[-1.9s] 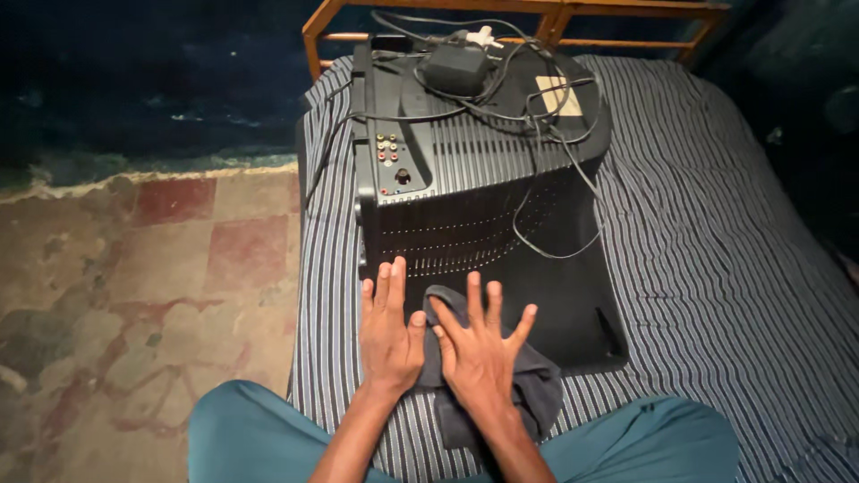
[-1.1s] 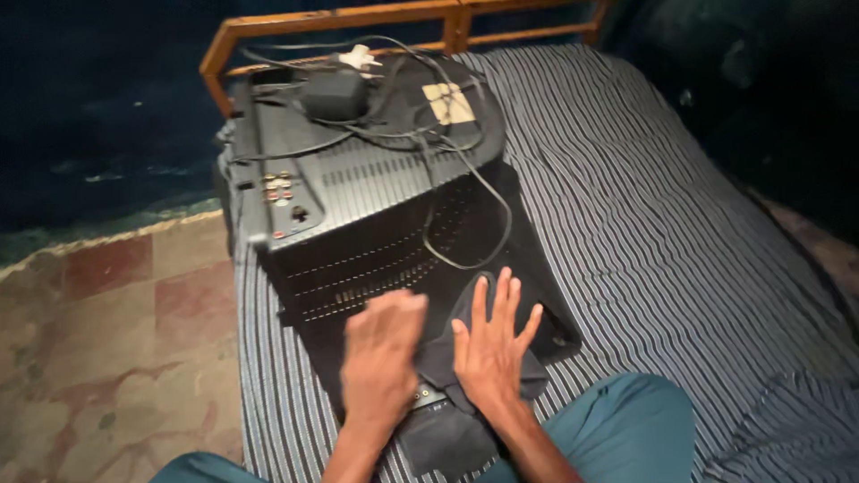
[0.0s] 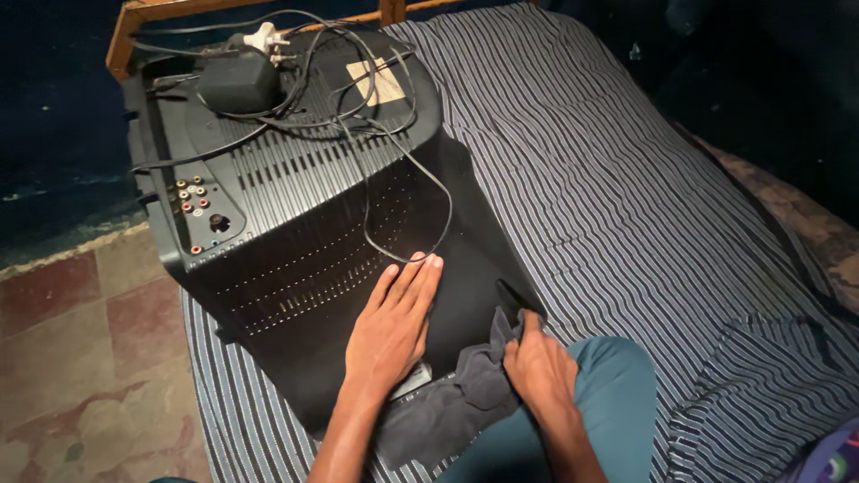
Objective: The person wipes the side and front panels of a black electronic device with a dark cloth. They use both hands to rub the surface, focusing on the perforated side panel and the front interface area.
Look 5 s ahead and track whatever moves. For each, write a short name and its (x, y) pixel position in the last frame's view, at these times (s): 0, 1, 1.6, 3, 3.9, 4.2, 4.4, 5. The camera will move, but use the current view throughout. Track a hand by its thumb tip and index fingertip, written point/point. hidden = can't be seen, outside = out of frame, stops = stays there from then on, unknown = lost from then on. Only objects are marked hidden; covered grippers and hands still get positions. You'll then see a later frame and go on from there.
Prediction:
dark gray cloth: (463, 396) (456, 379) (458, 381) (469, 360) (459, 375) (465, 361) (452, 376) (432, 401)
right hand: (512, 341)/(530, 311) (497, 323)/(508, 300) (494, 334)/(502, 294) (474, 265)/(476, 221) (471, 310)/(477, 263) (465, 260)/(471, 213) (460, 307)/(454, 259) (446, 333)/(437, 299)

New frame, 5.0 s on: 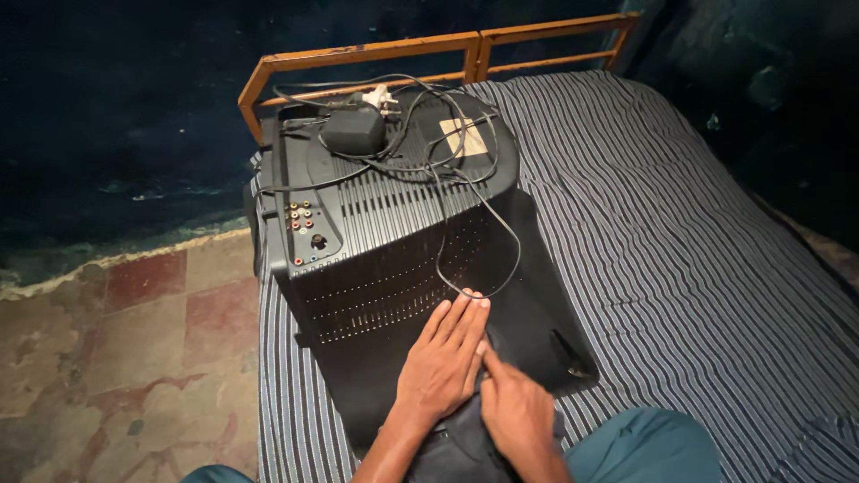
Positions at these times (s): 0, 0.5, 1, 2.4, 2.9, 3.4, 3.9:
dark gray cloth: (466, 436) (462, 410) (477, 361) (480, 369) (470, 375) (449, 382) (444, 385)
left hand: (482, 344)/(482, 300) (448, 324)/(422, 279) (447, 322)/(426, 278) (445, 318)/(427, 275) (448, 321)/(433, 278) (426, 358)/(419, 312) (381, 374)/(354, 332)
right hand: (486, 371)/(482, 335) (473, 339)/(471, 286) (492, 262)/(490, 218) (493, 275)/(516, 230) (475, 296)/(484, 249) (462, 314)/(469, 263) (460, 337)/(451, 292)

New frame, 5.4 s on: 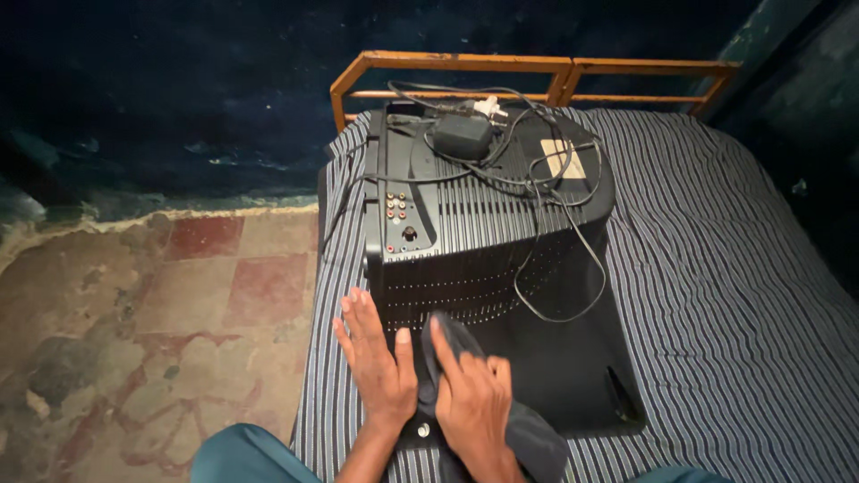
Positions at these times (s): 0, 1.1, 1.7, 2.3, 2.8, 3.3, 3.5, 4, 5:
dark gray cloth: (507, 423) (426, 412) (425, 421) (427, 419) (429, 417) (431, 410) (429, 423) (436, 412) (437, 408)
left hand: (403, 331)/(360, 295) (386, 331)/(367, 292) stops
right hand: (446, 368)/(437, 319) (417, 368)/(429, 318) (415, 376)/(430, 317) (424, 376)/(433, 318) (423, 373)/(436, 317) (435, 365)/(442, 313) (432, 381)/(436, 330) (438, 371)/(444, 317) (443, 369)/(446, 317)

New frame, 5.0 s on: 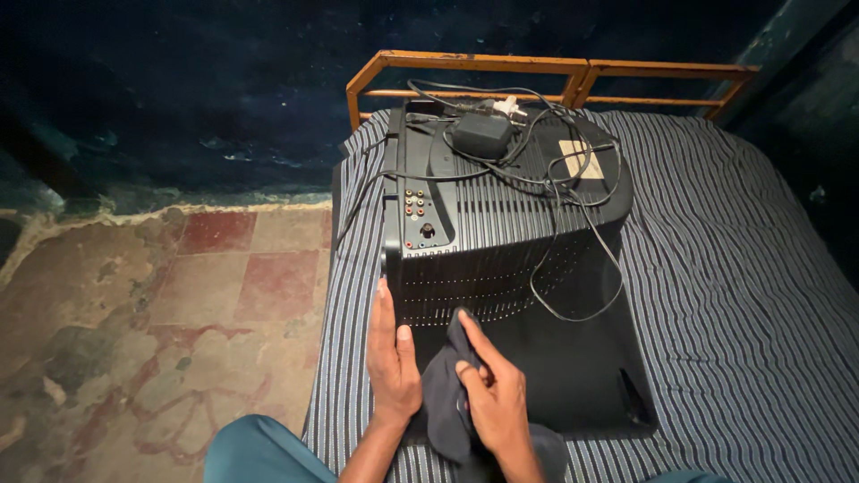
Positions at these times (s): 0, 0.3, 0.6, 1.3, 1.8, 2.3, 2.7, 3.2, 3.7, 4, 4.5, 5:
dark gray cloth: (454, 405) (459, 392) (456, 402) (465, 369) (461, 398) (457, 424) (476, 407) (509, 413) (508, 421) (505, 417) (496, 418) (491, 422)
left hand: (400, 328)/(381, 286) (400, 328)/(381, 286) (401, 327)/(382, 285) (399, 327)/(381, 285) (399, 326)/(382, 286) (398, 324)/(364, 285) (430, 342)/(422, 302) stops
right hand: (459, 366)/(463, 314) (471, 354)/(480, 301) (469, 362)/(472, 314) (475, 321)/(479, 273) (470, 351)/(473, 299) (468, 373)/(466, 328) (487, 350)/(493, 298) (540, 334)/(550, 288) (538, 347)/(549, 300) (529, 350)/(540, 301) (512, 360)/(529, 308) (501, 359)/(517, 303)

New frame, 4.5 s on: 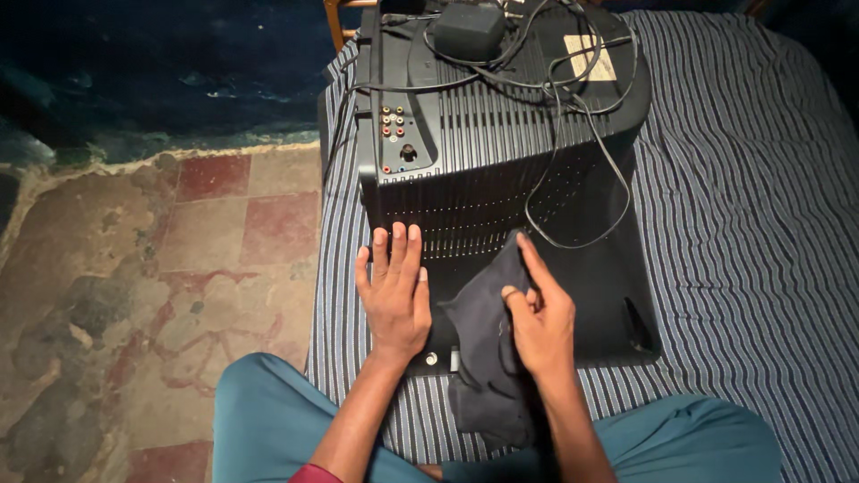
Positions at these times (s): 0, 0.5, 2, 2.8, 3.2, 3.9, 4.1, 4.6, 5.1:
dark gray cloth: (490, 346) (484, 350) (462, 317) (497, 339) (476, 314) (480, 330) (454, 303) (439, 285) (441, 305)
left hand: (420, 272)/(412, 230) (419, 272)/(411, 231) (414, 270)/(411, 228) (418, 271)/(413, 229) (416, 272)/(410, 229) (388, 265)/(351, 221) (387, 263)/(357, 219) stops
right hand: (507, 289)/(524, 235) (494, 288)/(511, 229) (482, 245)/(489, 177) (458, 298)/(453, 237) (460, 256)/(450, 196) (435, 291)/(417, 230) (436, 235)/(421, 167) (413, 221)/(414, 149) (398, 239)/(418, 175)

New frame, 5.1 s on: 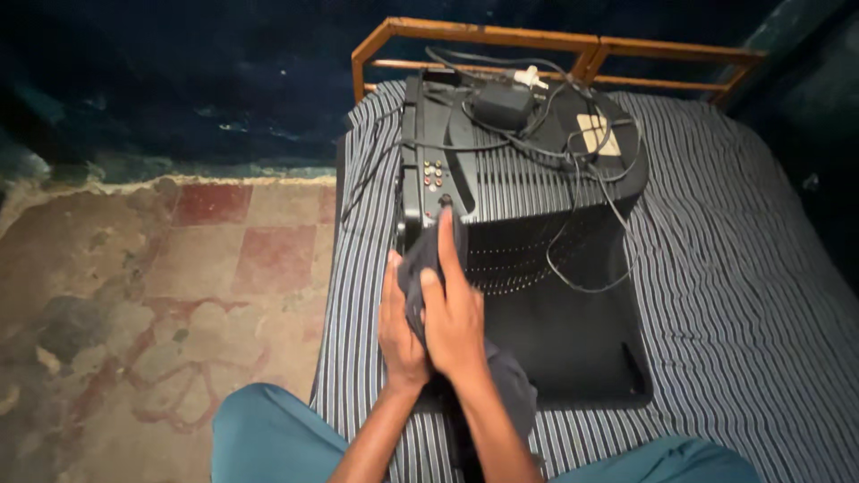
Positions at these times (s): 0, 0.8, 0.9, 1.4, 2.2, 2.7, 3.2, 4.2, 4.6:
dark gray cloth: (470, 342) (489, 377) (490, 377) (444, 344) (431, 358) (442, 380) (472, 394) (519, 377) (519, 352)
thin black power cable: (595, 174) (595, 174) (595, 174) (595, 174) (595, 174) (595, 174) (589, 188) (536, 171) (560, 159)
left hand: (415, 299)/(395, 262) (399, 283)/(398, 258) (401, 268)/(397, 246) (395, 200)/(421, 166) (391, 198)/(419, 167) (417, 207)/(434, 162) (572, 274)/(620, 248) (439, 185)/(415, 212) (525, 243)/(531, 223)
right hand: (432, 279)/(453, 222) (435, 353)/(419, 307) (436, 351)/(423, 300) (384, 249)/(430, 183) (384, 254)/(430, 203) (473, 349)/(480, 302) (523, 373)/(524, 338) (557, 327)/(567, 291) (528, 301)/(574, 268)

